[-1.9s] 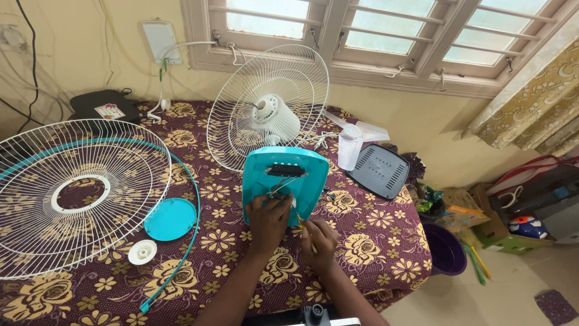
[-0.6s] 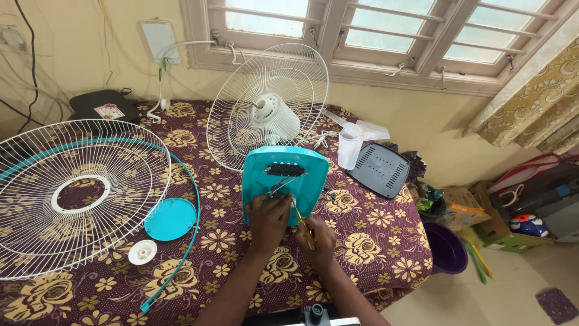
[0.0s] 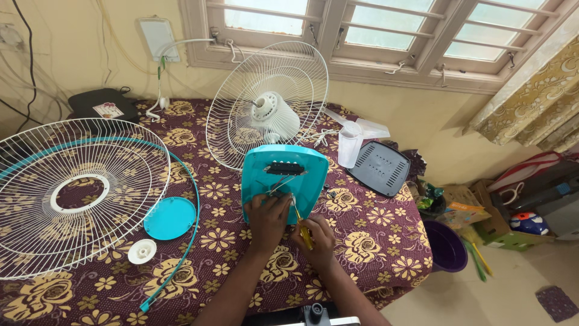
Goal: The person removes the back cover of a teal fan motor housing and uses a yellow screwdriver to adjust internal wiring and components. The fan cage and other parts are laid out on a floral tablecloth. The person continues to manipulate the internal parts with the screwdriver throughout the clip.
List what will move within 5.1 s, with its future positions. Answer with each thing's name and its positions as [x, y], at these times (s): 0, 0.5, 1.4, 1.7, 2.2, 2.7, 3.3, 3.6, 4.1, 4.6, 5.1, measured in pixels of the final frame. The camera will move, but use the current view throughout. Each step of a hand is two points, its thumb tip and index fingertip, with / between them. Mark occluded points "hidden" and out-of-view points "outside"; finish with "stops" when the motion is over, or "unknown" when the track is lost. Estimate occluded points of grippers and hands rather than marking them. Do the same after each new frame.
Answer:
left hand: [291, 203]/[289, 194] [292, 203]/[290, 196] [290, 208]/[293, 197] [290, 206]/[293, 196] [291, 205]/[291, 196] [293, 202]/[288, 196] [292, 201]/[288, 197] [291, 201]/[287, 198] [291, 204]/[288, 199] [285, 208]/[283, 205] [288, 210]/[288, 205]

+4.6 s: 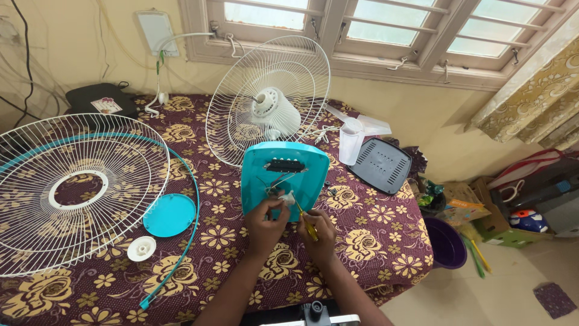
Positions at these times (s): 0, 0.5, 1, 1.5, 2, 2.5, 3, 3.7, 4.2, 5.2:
yellow-handled screwdriver: [305, 218] [304, 218] [304, 218] [320, 221] [310, 200] [308, 204] [315, 207] [316, 215] [316, 220] [299, 230]
white cylindrical capacitor: [287, 200] [288, 200] [286, 201] [286, 198] [287, 199] [286, 202] [287, 205] [290, 214] [289, 215] [267, 216]
thin white wire: hidden hidden hidden hidden hidden hidden [268, 214] [270, 216] [267, 216] [254, 216]
left hand: [286, 205]/[283, 202] [288, 208]/[288, 203] [289, 210]/[284, 192] [286, 208]/[282, 190] [286, 209]/[282, 193] [287, 211]/[288, 200] [242, 215]/[248, 215] [271, 225]/[259, 229] [268, 227]/[260, 226] [248, 228]/[244, 224]
right hand: [299, 218]/[306, 218] [299, 219]/[305, 218] [298, 219]/[305, 219] [326, 220]/[320, 215] [294, 202]/[298, 192] [288, 202]/[290, 196] [292, 203]/[293, 202] [298, 210]/[297, 218] [298, 211]/[296, 220] [284, 218]/[279, 217]

